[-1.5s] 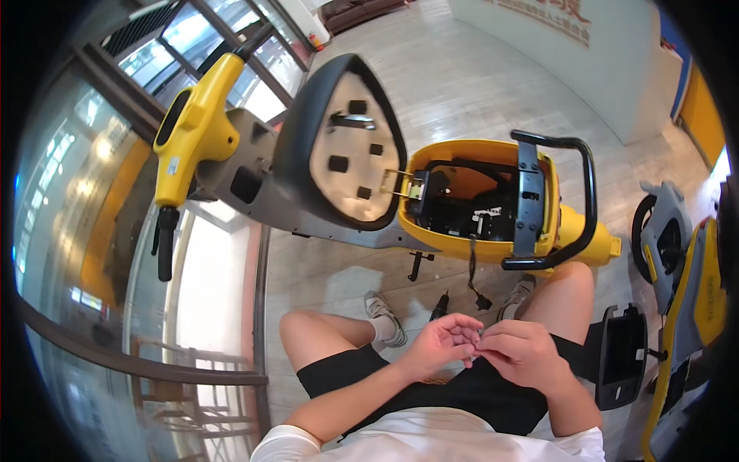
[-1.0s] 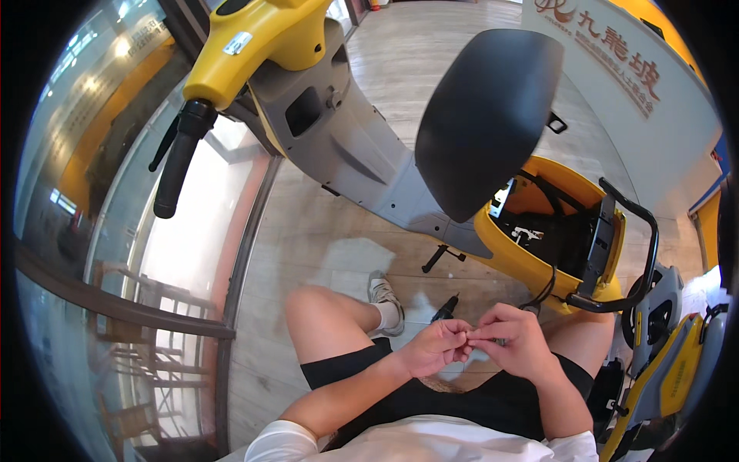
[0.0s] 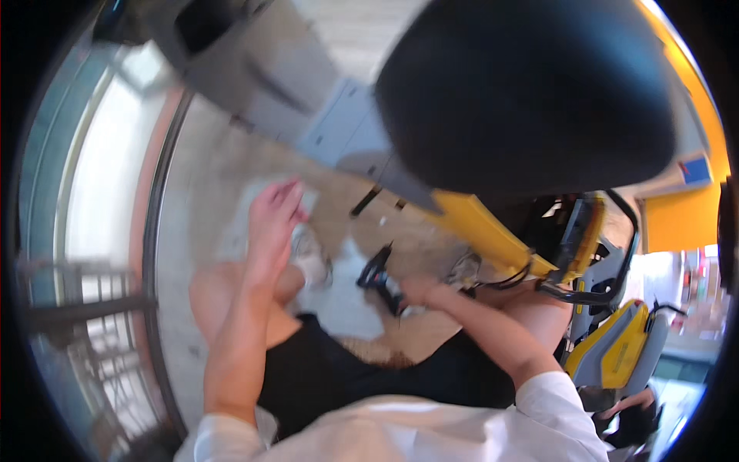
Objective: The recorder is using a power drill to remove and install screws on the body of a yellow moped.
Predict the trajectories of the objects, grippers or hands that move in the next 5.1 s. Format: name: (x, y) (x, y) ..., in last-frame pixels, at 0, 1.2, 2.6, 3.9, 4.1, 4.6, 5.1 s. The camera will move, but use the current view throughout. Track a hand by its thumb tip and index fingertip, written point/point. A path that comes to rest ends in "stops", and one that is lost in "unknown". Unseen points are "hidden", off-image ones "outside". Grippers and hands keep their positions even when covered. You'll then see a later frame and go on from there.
black cordless power drill: (376, 278) (389, 301) (375, 254) (356, 248) (357, 257) (362, 249) (362, 247)
left hand: (300, 188)/(300, 182) (346, 222)/(343, 220) (305, 239)/(319, 239) (270, 209)/(268, 199) (257, 202)/(256, 193) (275, 192)/(273, 182) (269, 192)/(259, 180)
right hand: (407, 310)/(409, 300) (377, 270)/(373, 274) (365, 258)/(367, 245) (355, 271)/(337, 260) (347, 283)/(332, 261) (345, 287)/(339, 258) (349, 283)/(342, 254)

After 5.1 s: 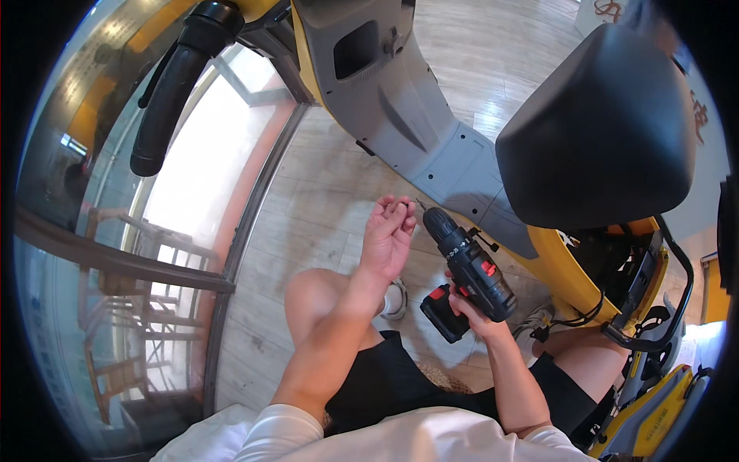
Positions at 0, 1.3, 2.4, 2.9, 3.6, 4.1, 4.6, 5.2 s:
black cordless power drill: (468, 271) (464, 280) (470, 279) (464, 284) (442, 108) (436, 72) (407, 52) (403, 54)
small dark screw: hidden (403, 208) (404, 211) (399, 210) (335, 19) (335, 6) hidden hidden
left hand: (398, 208)/(390, 197) (394, 208)/(395, 202) (398, 210)/(392, 200) (392, 208)/(389, 192) (328, 29)/(339, 17) (341, 17)/(342, 17) (289, 67)/(280, 59) (317, 23)/(301, 4)
right hand: (449, 301)/(449, 274) (448, 307)/(446, 285) (456, 306)/(447, 282) (444, 313)/(440, 288) (414, 153)/(409, 123) (414, 116)/(411, 85) (385, 85)/(381, 59) (381, 82)/(378, 59)

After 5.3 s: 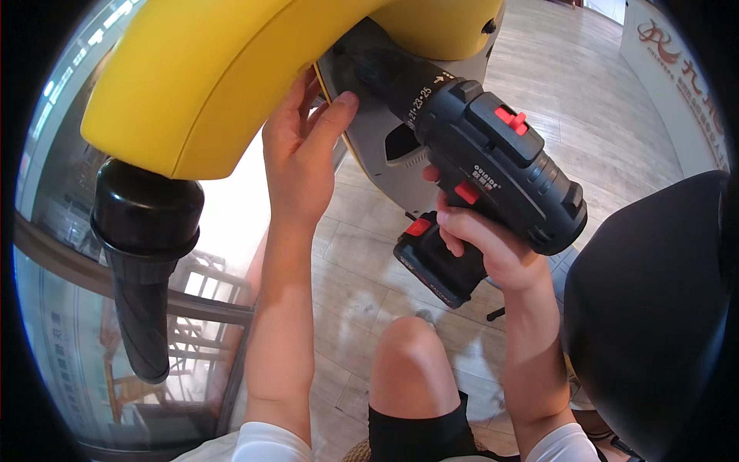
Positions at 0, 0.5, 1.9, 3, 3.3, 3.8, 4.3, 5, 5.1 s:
black cordless power drill: (479, 170) (485, 152) (481, 158) (478, 154) (460, 156) (479, 322) (459, 378) (515, 372) (520, 397)
left hand: (352, 97)/(333, 55) (351, 102)/(340, 66) (340, 88)/(342, 61) (336, 92)/(339, 58) (331, 92)/(333, 66) (318, 75)/(305, 63) (318, 73)/(302, 57) (301, 72)/(283, 60) (307, 71)/(288, 57)
right hand: (444, 216)/(442, 172) (451, 209)/(445, 166) (438, 205)/(444, 174) (432, 193)/(434, 151) (414, 193)/(418, 159) (450, 352)/(456, 337) (466, 396)/(466, 379) (490, 377)/(495, 350) (490, 376)/(497, 350)

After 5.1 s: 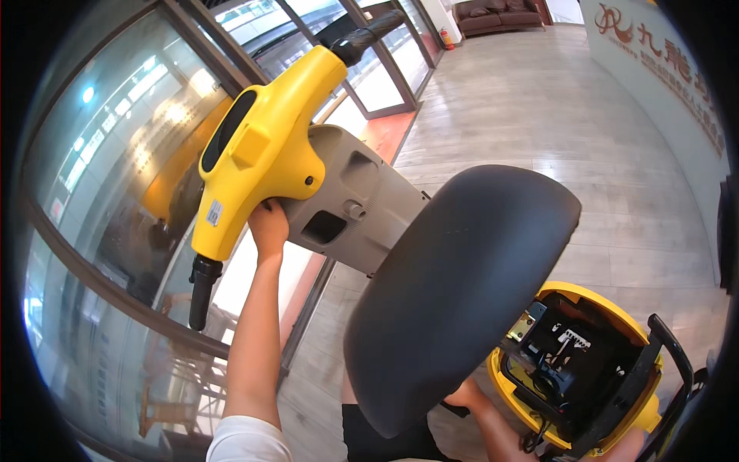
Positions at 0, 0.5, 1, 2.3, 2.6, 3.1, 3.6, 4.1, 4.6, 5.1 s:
black cordless power drill: (457, 409) (407, 362) (443, 372) (456, 393) (458, 389) (457, 393) (464, 428) (465, 419) (475, 430) (479, 437)
left hand: (271, 198)/(263, 189) (274, 195)/(269, 188) (301, 219)/(280, 204) (391, 271)/(381, 268) (390, 272)/(379, 268) (393, 280)/(380, 274) (453, 317)/(441, 313) (458, 311)/(462, 311) (528, 295)/(545, 301) (565, 343)/(556, 299)
right hand: (425, 388)/(429, 367) (430, 394)/(432, 375) (437, 393)/(443, 386) (446, 409)/(452, 402) (446, 404)/(453, 399) (445, 410)/(453, 403) (456, 444)/(465, 435) (453, 437)/(464, 431) (455, 436)/(465, 434) (467, 435)/(473, 434)

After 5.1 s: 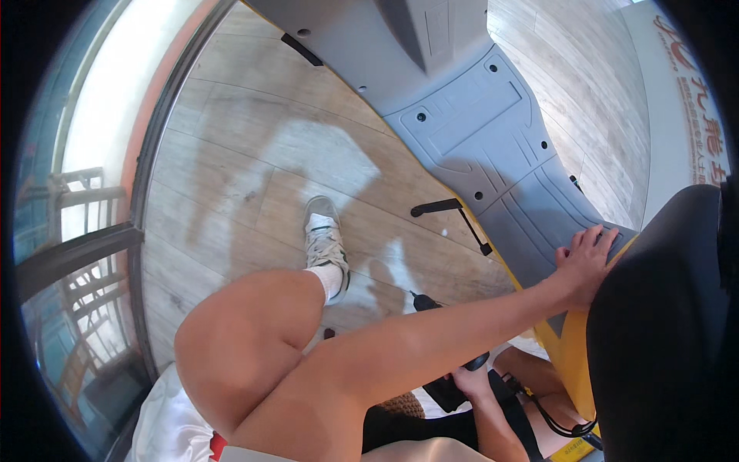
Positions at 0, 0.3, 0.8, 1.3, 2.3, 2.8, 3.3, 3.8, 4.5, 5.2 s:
black cordless power drill: (456, 364) (458, 364) (485, 275) (506, 255) (509, 224) (521, 218) (508, 218) (501, 223) (511, 223) (520, 233)
left hand: (612, 300)/(612, 230) (609, 301)/(611, 231) (602, 257)/(598, 245) (603, 259)/(598, 247) (611, 275)/(610, 254) (538, 135)/(525, 135) (549, 171)/(529, 159) (535, 156)/(510, 152) (536, 200)/(508, 199) (542, 197)/(528, 193)
right hand: (439, 358)/(445, 356) (442, 356)/(448, 353) (454, 295)/(460, 288) (483, 268)/(490, 263) (487, 243)/(498, 240) (497, 228)/(504, 228) (484, 238)/(496, 245) (489, 236)/(509, 236) (501, 231)/(518, 231) (490, 240)/(505, 244)

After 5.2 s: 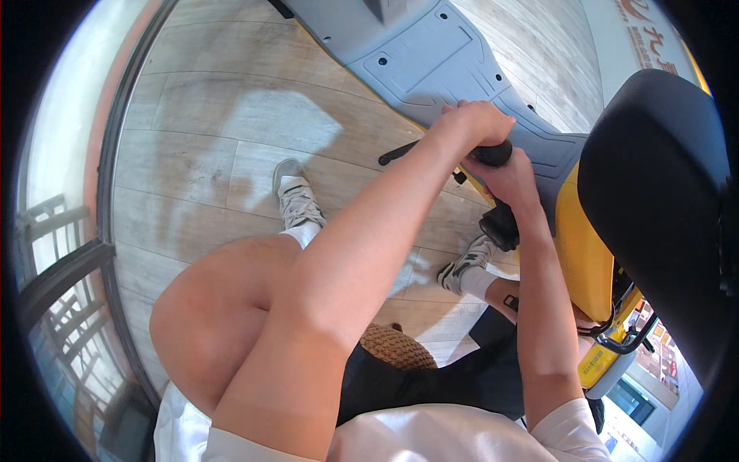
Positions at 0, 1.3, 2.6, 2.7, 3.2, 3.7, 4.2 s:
black cordless power drill: (492, 156) (494, 151) (494, 158) (492, 159) (490, 168) (483, 169) (475, 188)
left hand: (505, 122)/(491, 123) (471, 74)/(453, 86) (458, 81)/(444, 94) (460, 84)/(446, 96) (459, 93)/(444, 99) (455, 111)/(441, 124) (484, 144)/(475, 159)
right hand: (465, 164)/(480, 168) (479, 155)/(484, 158) (480, 162)/(479, 170) (478, 164)/(479, 170) (471, 174)/(474, 179) (466, 177)/(464, 175) (452, 199)/(453, 190)

